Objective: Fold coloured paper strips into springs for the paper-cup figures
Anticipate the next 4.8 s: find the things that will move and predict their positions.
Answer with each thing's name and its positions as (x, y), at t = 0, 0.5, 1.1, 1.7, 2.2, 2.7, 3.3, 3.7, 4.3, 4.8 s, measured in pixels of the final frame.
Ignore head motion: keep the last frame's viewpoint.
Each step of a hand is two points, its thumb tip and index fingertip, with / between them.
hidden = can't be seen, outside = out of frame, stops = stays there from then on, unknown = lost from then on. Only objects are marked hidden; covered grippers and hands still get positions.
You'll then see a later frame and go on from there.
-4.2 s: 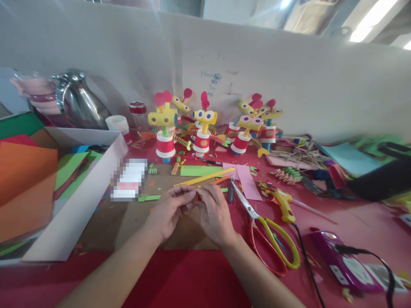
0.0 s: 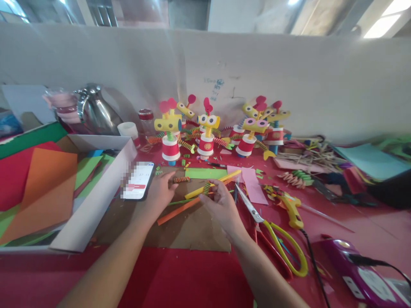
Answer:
orange and green paper spring: (207, 187) (204, 190) (208, 186) (204, 190) (203, 192) (204, 195) (204, 193) (197, 182) (182, 179) (180, 179)
orange and green paper spring: (181, 180) (188, 181) (198, 182) (197, 188) (196, 190) (198, 193) (197, 192) (169, 179) stops
left hand: (175, 183)/(176, 172) (188, 185)/(186, 183) (196, 191)/(191, 191) (196, 193)/(193, 185) (194, 193)/(194, 186) (197, 195)/(191, 193) (198, 193)/(192, 194) (176, 182)/(177, 177) (169, 184)/(173, 172) (172, 186)/(177, 176)
right hand: (201, 194)/(207, 181) (199, 196)/(201, 184) (204, 191)/(207, 179) (200, 196)/(200, 180) (199, 196)/(200, 188) (203, 196)/(201, 194) (202, 196)/(201, 192) (193, 187)/(195, 178) (181, 186)/(178, 174) (183, 184)/(181, 176)

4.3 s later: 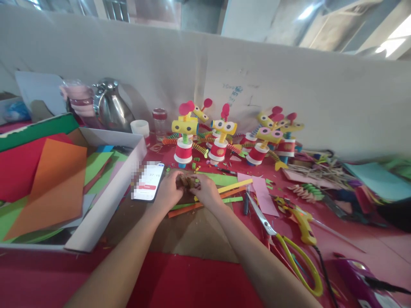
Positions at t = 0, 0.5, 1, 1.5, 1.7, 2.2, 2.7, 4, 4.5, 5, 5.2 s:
folded yellow paper strip: (225, 189) (225, 189) (225, 189) (225, 189) (225, 189) (225, 189) (225, 189) (245, 183) (241, 198) (238, 200) (232, 204)
thin orange paper strip: (200, 205) (200, 205) (200, 205) (209, 202) (209, 203) (212, 201) (212, 206) (206, 208) stops
thin green paper strip: (187, 205) (187, 205) (187, 205) (213, 208) (207, 208) (207, 209) (206, 214) (201, 215) stops
left hand: (180, 188)/(186, 175) (183, 189)/(190, 179) (174, 185)/(181, 172) (191, 213)/(189, 205) (187, 213)/(189, 209) (185, 207)/(187, 210) (190, 216)/(188, 216) (206, 197)/(208, 195) (190, 192)/(194, 192) (201, 195)/(197, 184) (203, 197)/(199, 184)
right hand: (192, 191)/(189, 178) (194, 189)/(192, 180) (214, 204)/(208, 209) (247, 255)/(238, 257) (252, 269)/(244, 268) outside (265, 241)/(256, 239) (218, 200)/(211, 203) (234, 196)/(234, 194) (231, 204)/(232, 196) (227, 207)/(226, 200)

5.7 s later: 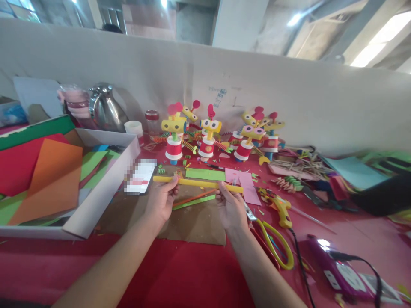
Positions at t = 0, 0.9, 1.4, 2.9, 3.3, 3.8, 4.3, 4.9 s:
folded yellow paper strip: (198, 184) (219, 191) (218, 189) (201, 182) (190, 179) (180, 180) (184, 185) (188, 184)
left hand: (180, 176)/(176, 177) (194, 188)/(190, 181) (198, 192)/(194, 185) (177, 175)/(170, 171) (184, 179)/(179, 180) (181, 178)/(177, 176) (191, 189)/(186, 183) (189, 189)/(189, 184)
right hand: (220, 183)/(221, 183) (203, 195)/(207, 185) (207, 188)/(208, 184) (227, 181)/(229, 186) (225, 181)/(226, 182) (237, 179)/(231, 181) (203, 196)/(198, 189) (200, 198)/(196, 186)

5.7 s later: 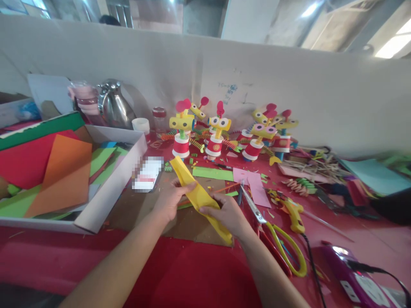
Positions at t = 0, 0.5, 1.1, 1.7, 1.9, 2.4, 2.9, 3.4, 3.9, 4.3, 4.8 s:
folded yellow paper strip: (200, 198) (221, 168) (232, 163) (192, 202) (191, 201) (187, 215) (189, 221) stops
thin orange paper strip: (214, 191) (201, 198) (207, 184) (199, 185) stops
thin green paper strip: (186, 205) (196, 204) (203, 187) (196, 188) stops
left hand: (198, 183)/(194, 181) (194, 194)/(188, 190) (191, 189)/(196, 191) (183, 208)/(197, 201) (186, 207)/(193, 202) (176, 228)/(185, 219) (175, 227)/(181, 230) (180, 228)/(182, 231) (173, 219)/(168, 224) (173, 219)/(168, 217) (157, 217)/(162, 215)
right hand: (199, 209)/(200, 204) (224, 188)/(225, 190) (230, 186)/(231, 192) (215, 206)/(203, 198) (204, 205)/(199, 201) (223, 226)/(205, 219) (219, 234)/(210, 230) (209, 231)/(206, 234) (216, 226)/(219, 231) (216, 227)/(220, 228) (227, 227)/(224, 227)

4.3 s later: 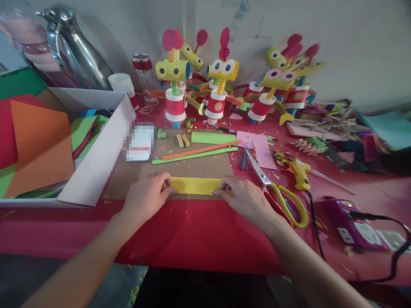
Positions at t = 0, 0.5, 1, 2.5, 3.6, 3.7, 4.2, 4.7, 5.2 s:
left hand: (173, 188)/(168, 186) (156, 187)/(160, 185) (155, 200)/(172, 193) (175, 196)/(178, 195) (168, 181)/(159, 183) (165, 181)/(160, 183) (164, 190)/(175, 189) (178, 187)/(179, 191) (177, 176)/(171, 181)
right hand: (218, 191)/(223, 192) (230, 191)/(227, 190) (241, 200)/(224, 192) (219, 197)/(214, 197) (221, 185)/(218, 184) (225, 185)/(218, 184) (227, 192)/(220, 194) (217, 187)/(216, 190) (216, 179)/(218, 180)

